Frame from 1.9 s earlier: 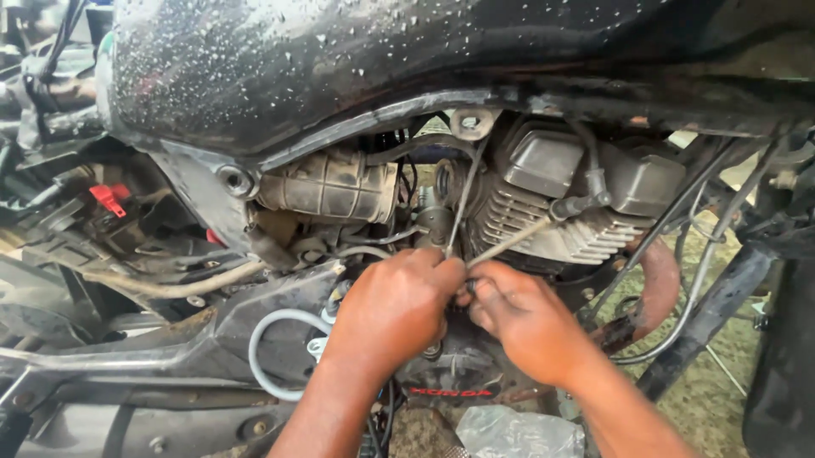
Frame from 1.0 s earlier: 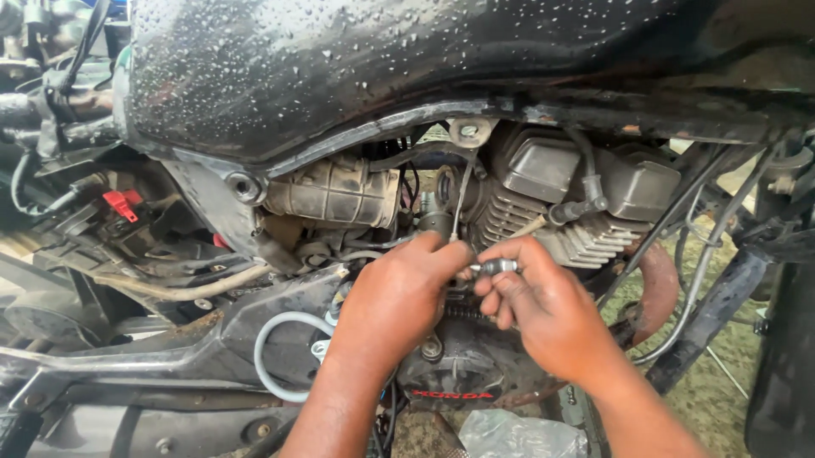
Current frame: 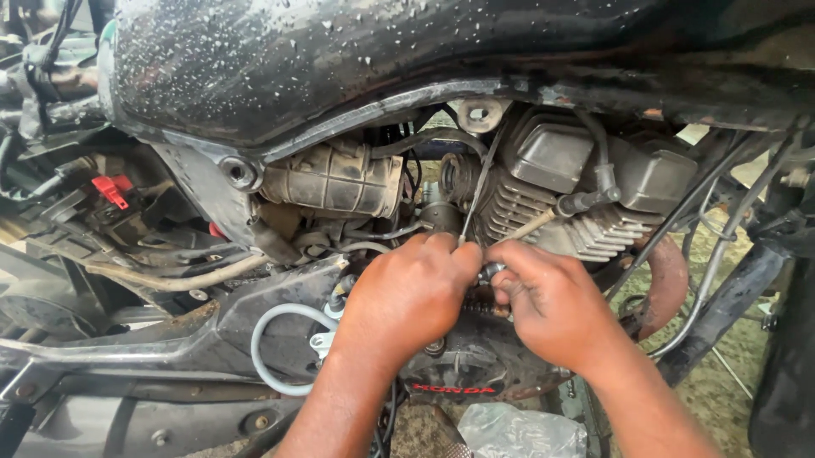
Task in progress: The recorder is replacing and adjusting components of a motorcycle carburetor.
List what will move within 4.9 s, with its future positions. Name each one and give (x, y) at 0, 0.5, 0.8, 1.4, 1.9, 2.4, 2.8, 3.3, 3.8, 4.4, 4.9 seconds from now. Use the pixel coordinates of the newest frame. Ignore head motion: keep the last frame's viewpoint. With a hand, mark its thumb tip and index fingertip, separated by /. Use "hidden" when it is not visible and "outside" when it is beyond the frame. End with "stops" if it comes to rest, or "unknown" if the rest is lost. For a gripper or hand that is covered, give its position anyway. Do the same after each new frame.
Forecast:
thin black choke cable: (478, 193) (480, 195) (476, 195) (477, 197) (478, 199) (478, 188) (471, 187) (471, 189) (465, 188) (460, 187) (457, 189)
left hand: (459, 276)/(458, 266) (463, 284)/(458, 273) (458, 277)/(454, 270) (460, 279)/(456, 273) (462, 280)/(457, 275) (451, 283)/(488, 245) (457, 272)/(489, 239) (476, 280)/(488, 234) (482, 285)/(485, 257) (477, 275)/(477, 253) (474, 268)/(479, 249)
right hand: (512, 281)/(490, 260) (493, 284)/(489, 299) (501, 289)/(489, 274) (491, 276)/(486, 287) (493, 289)/(490, 280) (495, 280)/(491, 264) (510, 288)/(504, 250) (520, 280)/(510, 250) (525, 281)/(516, 263) (526, 287)/(520, 264) (528, 285)/(536, 243)

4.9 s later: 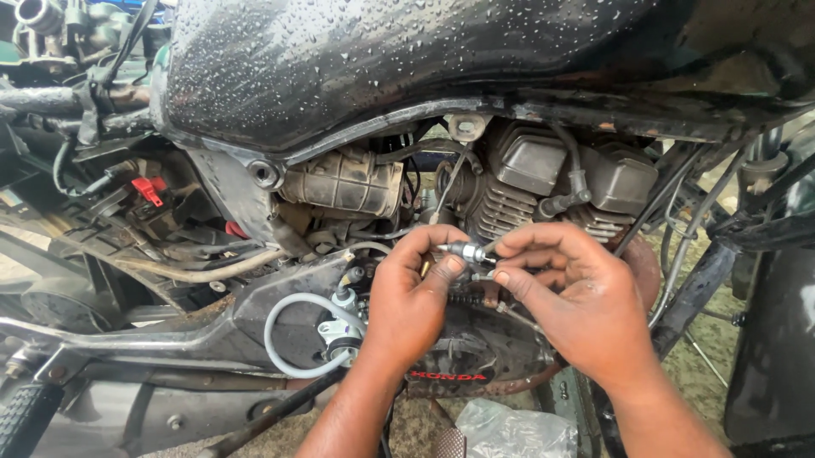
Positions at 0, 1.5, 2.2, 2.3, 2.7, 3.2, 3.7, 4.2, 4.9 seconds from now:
small dark coil spring: (466, 299) hidden (506, 246) (507, 247) (506, 247) (500, 252) (501, 256) (493, 260) hidden
small brass choke plunger: hidden hidden (539, 242) (537, 245) (529, 246) (516, 252) (515, 256) (512, 261) hidden
left hand: (461, 261)/(465, 245) (461, 257)/(480, 238) (460, 260)/(457, 246) (459, 259)/(457, 244) (463, 263)/(459, 246) (468, 265)/(465, 248) (479, 267)/(474, 245) (469, 259)/(466, 248) (473, 264)/(471, 254)
right hand: (506, 275)/(512, 239) (460, 291)/(468, 255) (532, 252)/(533, 227) (526, 257)/(530, 230) (519, 259)/(520, 234) (508, 264)/(508, 237) (506, 269)/(503, 243) (506, 272)/(503, 248) (494, 267)/(496, 254)

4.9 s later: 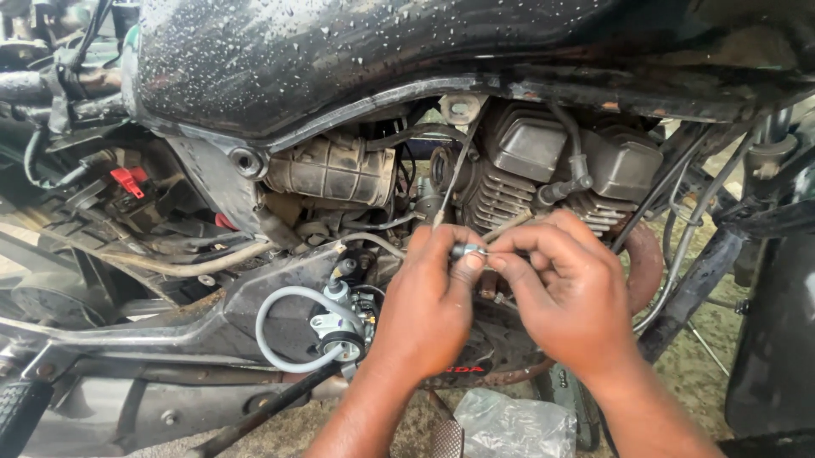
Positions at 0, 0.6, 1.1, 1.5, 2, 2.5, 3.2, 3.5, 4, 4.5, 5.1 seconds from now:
thin black choke cable: (451, 187) (462, 175) (448, 175) (449, 174) (445, 173) (447, 173) (452, 175) (442, 176) stops
silver hex cable fitting with black sleeve: (469, 251) (490, 261) (471, 256) (466, 250) (480, 234) (479, 237) (481, 241) (466, 238) (465, 248) (464, 253) (461, 254)
small brass choke plunger: hidden hidden (490, 251) (549, 257) (545, 239) (523, 246) (523, 252) (511, 246) (501, 246) (497, 250) (495, 252)
left hand: (474, 255)/(471, 245) (489, 274)/(490, 243) (485, 260)/(472, 254) (475, 256)/(474, 235) (478, 242)/(487, 230) (490, 248)/(486, 236) (488, 250)/(482, 245) (476, 246)/(474, 237) (480, 249)/(474, 246) (479, 251)/(475, 251) (472, 253)/(475, 253)
right hand: (495, 258)/(497, 244) (512, 259)/(514, 254) (521, 268)/(511, 254) (535, 280)/(513, 251) (534, 245)/(533, 231) (521, 255)/(528, 236) (521, 260)/(534, 252) (519, 254)/(509, 232) (511, 255)/(494, 232) (505, 254)/(495, 238) (504, 259)/(495, 242)

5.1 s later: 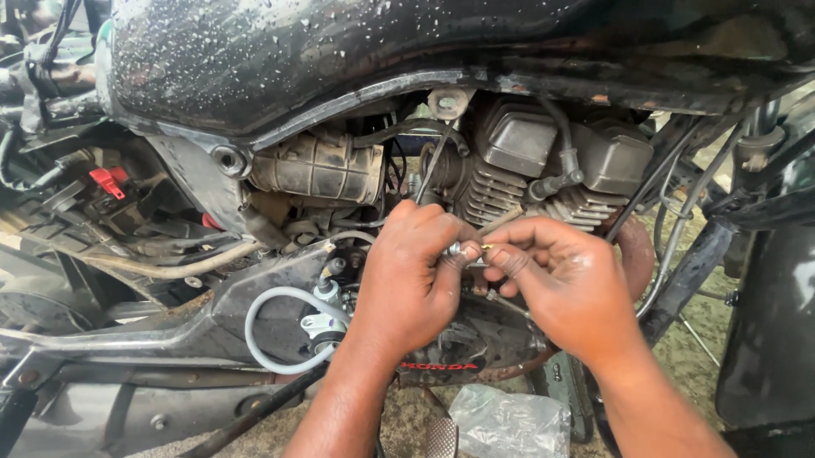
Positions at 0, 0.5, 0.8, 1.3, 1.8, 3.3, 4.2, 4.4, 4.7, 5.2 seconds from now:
thin black choke cable: (429, 169) (433, 169) (433, 171) (421, 171) (436, 177) (462, 151) (449, 166) stops
silver hex cable fitting with black sleeve: (453, 249) (448, 251) (447, 246) (427, 232) (457, 245) (503, 245) (484, 239) (482, 237) (485, 239) (489, 238)
small brass choke plunger: (488, 247) (491, 257) (484, 251) hidden hidden hidden hidden (573, 260) stops
left hand: (464, 249)/(467, 248) (470, 256)/(468, 257) (465, 253)/(462, 251) (442, 232)/(445, 233) (474, 247)/(473, 238) (504, 253)/(506, 232) (483, 246)/(482, 227) (482, 244)/(482, 227) (483, 245)/(486, 228) (490, 244)/(491, 229)
right hand: (496, 254)/(488, 237) (497, 252)/(492, 249) (488, 246)/(491, 239) (494, 260)/(497, 260) (484, 263)/(481, 224) (537, 244)/(534, 235) (535, 242)/(553, 225) (529, 243)/(548, 230) (523, 252)/(538, 236) (516, 252)/(528, 220)

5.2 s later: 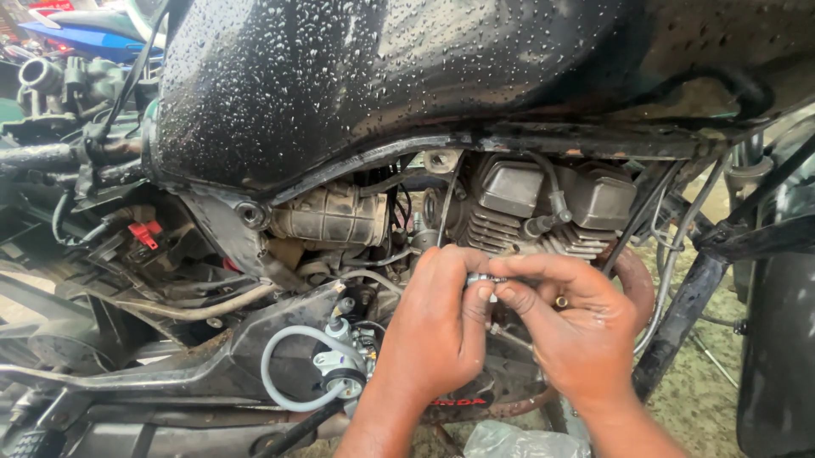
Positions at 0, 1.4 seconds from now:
right hand: (509, 289)/(518, 259) (492, 294)/(495, 273)

